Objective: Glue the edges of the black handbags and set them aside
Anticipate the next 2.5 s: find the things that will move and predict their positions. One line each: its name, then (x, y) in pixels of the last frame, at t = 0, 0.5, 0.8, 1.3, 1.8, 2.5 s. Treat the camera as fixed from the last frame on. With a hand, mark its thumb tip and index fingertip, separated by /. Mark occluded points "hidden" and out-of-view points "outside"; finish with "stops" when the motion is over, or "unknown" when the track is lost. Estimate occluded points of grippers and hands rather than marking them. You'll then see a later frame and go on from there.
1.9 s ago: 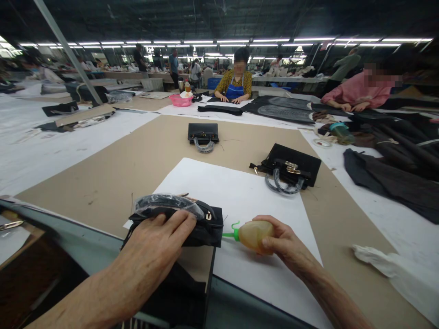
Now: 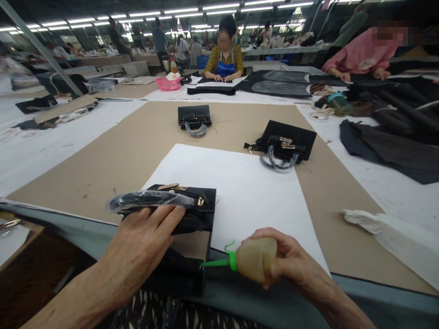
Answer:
glue squeeze bottle with green nozzle: (254, 260) (257, 267) (263, 278) (263, 267) (261, 278) (253, 254)
left hand: (165, 227)/(182, 211) (167, 223)/(183, 207) (168, 221)/(183, 205) (166, 223)/(183, 206) (168, 223)/(184, 205) (161, 217)/(184, 201)
right hand: (267, 272)/(254, 240) (273, 282)/(257, 247) (281, 289)/(262, 255) (277, 270)/(262, 246) (276, 280)/(259, 257) (262, 264)/(255, 236)

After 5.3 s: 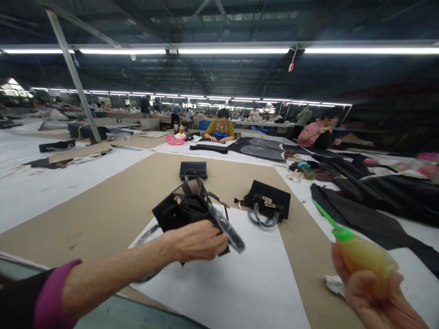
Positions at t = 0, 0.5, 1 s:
black handbag with plastic-wrapped handles: (189, 218) (197, 247) hidden
glue squeeze bottle with green nozzle: (362, 259) (283, 224) (296, 229)
right hand: (375, 271)/(361, 254) (305, 235)/(290, 216) (315, 237)/(297, 217)

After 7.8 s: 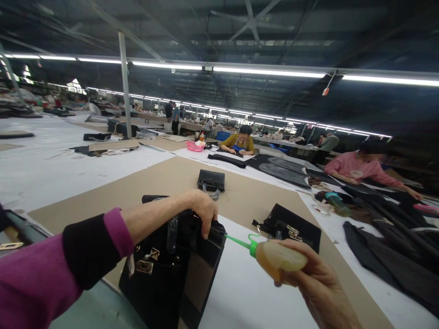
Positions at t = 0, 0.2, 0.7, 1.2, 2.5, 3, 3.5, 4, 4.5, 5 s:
black handbag with plastic-wrapped handles: (173, 267) (172, 267) (174, 270) (175, 272) (176, 270) (177, 271) (173, 272) (169, 274) (169, 278) (165, 288)
glue squeeze bottle with green nozzle: (277, 259) (274, 259) (268, 269) (265, 285) (249, 315) outside outside (255, 307) (246, 280) (244, 297)
left hand: (205, 240)/(208, 232) (205, 241)/(209, 232) (206, 244)/(212, 234) (207, 246)/(212, 236) (208, 250)/(213, 238) (207, 253)/(213, 239) unknown
right hand: (281, 265)/(283, 245) (276, 265)/(278, 248) (271, 274)/(270, 257) (268, 287)/(267, 268) (256, 326)/(249, 299) outside/(241, 312) outside/(249, 309) (262, 309)/(258, 288) (248, 284)/(248, 268) (247, 300)/(244, 280)

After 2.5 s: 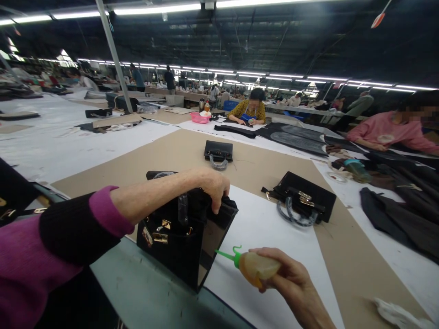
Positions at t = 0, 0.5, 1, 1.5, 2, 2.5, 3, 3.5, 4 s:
black handbag with plastic-wrapped handles: (185, 230) (185, 232) (181, 233) (176, 234) (177, 238) (174, 246) (171, 251) (170, 257) (170, 260)
glue squeeze bottle with green nozzle: (257, 268) (249, 278) (256, 280) (263, 262) (255, 240) (252, 253) (250, 255) (252, 260) (251, 267)
right hand: (264, 276)/(257, 256) (260, 290)/(249, 265) (260, 287)/(257, 263) (270, 264)/(267, 246) (257, 243)/(257, 229) (255, 255)/(252, 239) (254, 259)/(253, 243) (254, 262)/(253, 246) (254, 269)/(252, 252)

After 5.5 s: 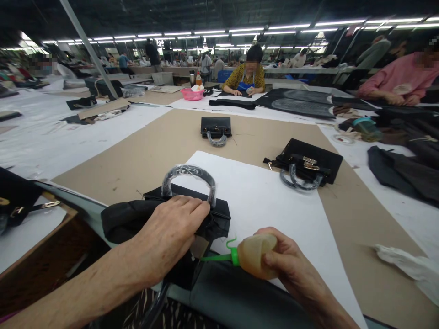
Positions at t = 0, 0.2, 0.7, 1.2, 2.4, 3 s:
black handbag with plastic-wrapped handles: (171, 238) (171, 239) (172, 238) (170, 240) (172, 241) (172, 227)
glue squeeze bottle with green nozzle: (256, 256) (256, 259) (254, 268) (257, 272) (257, 297) (254, 240)
left hand: (187, 225)/(206, 218) (185, 227)/(206, 218) (189, 227)/(208, 216) (186, 230)/(208, 215) (188, 227)/(210, 213) (187, 214)/(206, 207)
right hand: (263, 257)/(257, 242) (265, 260)/(257, 245) (263, 269)/(256, 252) (265, 270)/(256, 254) (267, 294)/(255, 275) (256, 244)/(255, 228)

